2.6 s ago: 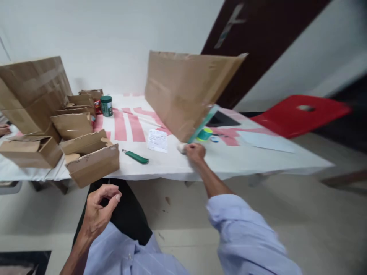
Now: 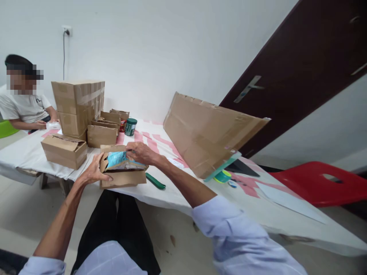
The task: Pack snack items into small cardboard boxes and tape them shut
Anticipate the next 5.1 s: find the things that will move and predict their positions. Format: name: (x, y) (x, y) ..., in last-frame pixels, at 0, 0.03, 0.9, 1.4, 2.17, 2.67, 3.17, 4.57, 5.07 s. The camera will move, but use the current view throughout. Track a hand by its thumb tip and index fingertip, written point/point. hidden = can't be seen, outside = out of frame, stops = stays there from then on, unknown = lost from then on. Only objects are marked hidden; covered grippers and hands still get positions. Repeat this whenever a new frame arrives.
cartoon-printed snack pouch: (125, 158) (125, 158) (126, 130) (114, 146) (115, 141) (122, 119) (131, 112) (107, 142) (107, 144)
left hand: (112, 180)/(105, 152) (112, 178)/(105, 151) (114, 132)/(108, 135) (105, 143)/(103, 148) (102, 137)/(102, 144) (100, 114)/(102, 122) (113, 123)/(109, 121) (101, 141)/(98, 141) (100, 151)/(97, 143)

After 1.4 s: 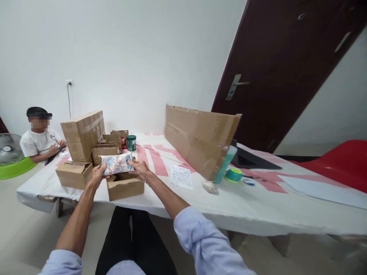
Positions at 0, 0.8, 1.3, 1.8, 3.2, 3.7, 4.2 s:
cartoon-printed snack pouch: (117, 163) (117, 159) (116, 142) (119, 136) (113, 161) stops
left hand: (109, 162)/(107, 167) (105, 157)/(106, 163) (98, 141)/(102, 146) (106, 147)/(105, 145) (108, 161)/(105, 162) (107, 170)/(104, 164) (114, 169)/(111, 169)
right hand: (125, 161)/(128, 163) (128, 155)/(129, 159) (135, 139)/(138, 142) (141, 134)/(144, 137) unknown

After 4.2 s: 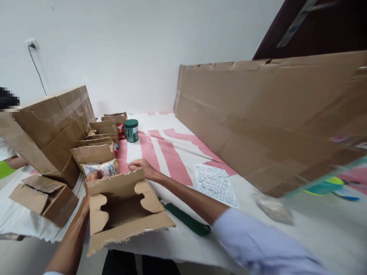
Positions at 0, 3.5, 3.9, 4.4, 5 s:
small cardboard box with ragged flaps: (123, 212) (96, 166) (98, 159) stops
left hand: (104, 177)/(100, 180) (104, 201)/(97, 191) (112, 173)/(100, 172) (114, 184)/(107, 175) (24, 192)/(16, 194)
right hand: (126, 166)/(130, 171) (112, 182)/(117, 159) (134, 216)/(128, 210) (134, 215)/(130, 218) (132, 216)/(130, 219)

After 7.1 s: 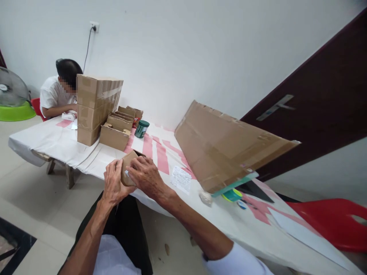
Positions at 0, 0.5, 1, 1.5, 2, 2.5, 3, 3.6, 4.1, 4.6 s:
small brown cardboard box: (132, 167) (133, 167) (135, 167) (134, 167) (135, 167) (135, 166) (135, 166) (137, 168) (121, 162) (120, 160)
small white sticker: (127, 173) (127, 174) (130, 175) (129, 174) (129, 173) (129, 171) (129, 172) (144, 159) (200, 184) (190, 181)
left hand: (133, 184)/(124, 159) (135, 185)/(125, 160) (136, 185)/(127, 160) (136, 185)/(126, 160) (135, 185)/(126, 160) (137, 184)/(126, 159) (136, 186)/(126, 159) (133, 185)/(126, 158) (116, 175)/(105, 153) (119, 175)/(112, 157)
right hand: (129, 169)/(129, 173) (128, 171)/(127, 174) (130, 175)/(132, 175) (130, 172)/(132, 176) (130, 171)/(131, 176) (130, 169)/(132, 174) (131, 172)/(133, 177) (149, 159)/(149, 164) (203, 185)/(200, 187) (194, 184)/(189, 184)

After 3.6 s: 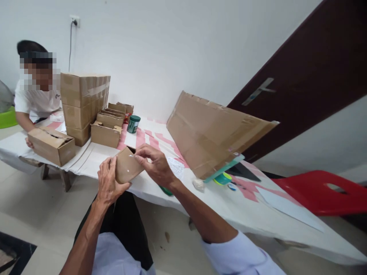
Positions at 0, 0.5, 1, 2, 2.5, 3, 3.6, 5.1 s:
small brown cardboard box: (128, 165) (114, 160) (113, 158) (111, 159) (109, 159) (113, 163) (119, 168) (124, 175)
small white sticker: (132, 155) (191, 173) (185, 171) hidden hidden hidden hidden hidden
left hand: (126, 182)/(116, 156) (108, 175)/(95, 153) (111, 174)/(102, 157) (109, 174)/(99, 154) (104, 172)/(97, 155) unknown
right hand: (136, 155)/(137, 160) (193, 174)/(190, 176) (185, 174)/(181, 174) (176, 170)/(173, 171) (174, 173)/(173, 171) (183, 177)/(178, 172) (140, 160)/(136, 159) (129, 174)/(128, 166)

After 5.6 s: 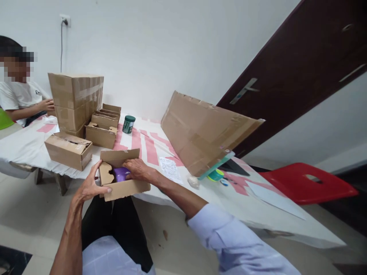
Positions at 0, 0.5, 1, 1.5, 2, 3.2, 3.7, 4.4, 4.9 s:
small brown cardboard box: (123, 178) (125, 181) (128, 182) (128, 181) (129, 176) (136, 178) stops
purple plastic packet: (122, 174) (123, 176) (125, 177) (125, 178) (131, 159) (119, 140) (114, 149) (123, 117) (123, 140)
left hand: (110, 189)/(103, 159) (112, 191)/(104, 161) (114, 194)/(106, 161) (115, 192)/(107, 160) (114, 180)/(108, 153) (112, 144)/(109, 133) (109, 152)/(107, 148) (114, 123)/(111, 113) (111, 150)/(111, 128)
right hand: (127, 177)/(125, 171) (128, 180)/(128, 175) (132, 181)/(132, 174) (131, 171)/(132, 174) (139, 150)/(137, 152) (134, 133)/(125, 137) (128, 142)/(121, 147) (146, 115)/(130, 116) (134, 154)/(133, 129)

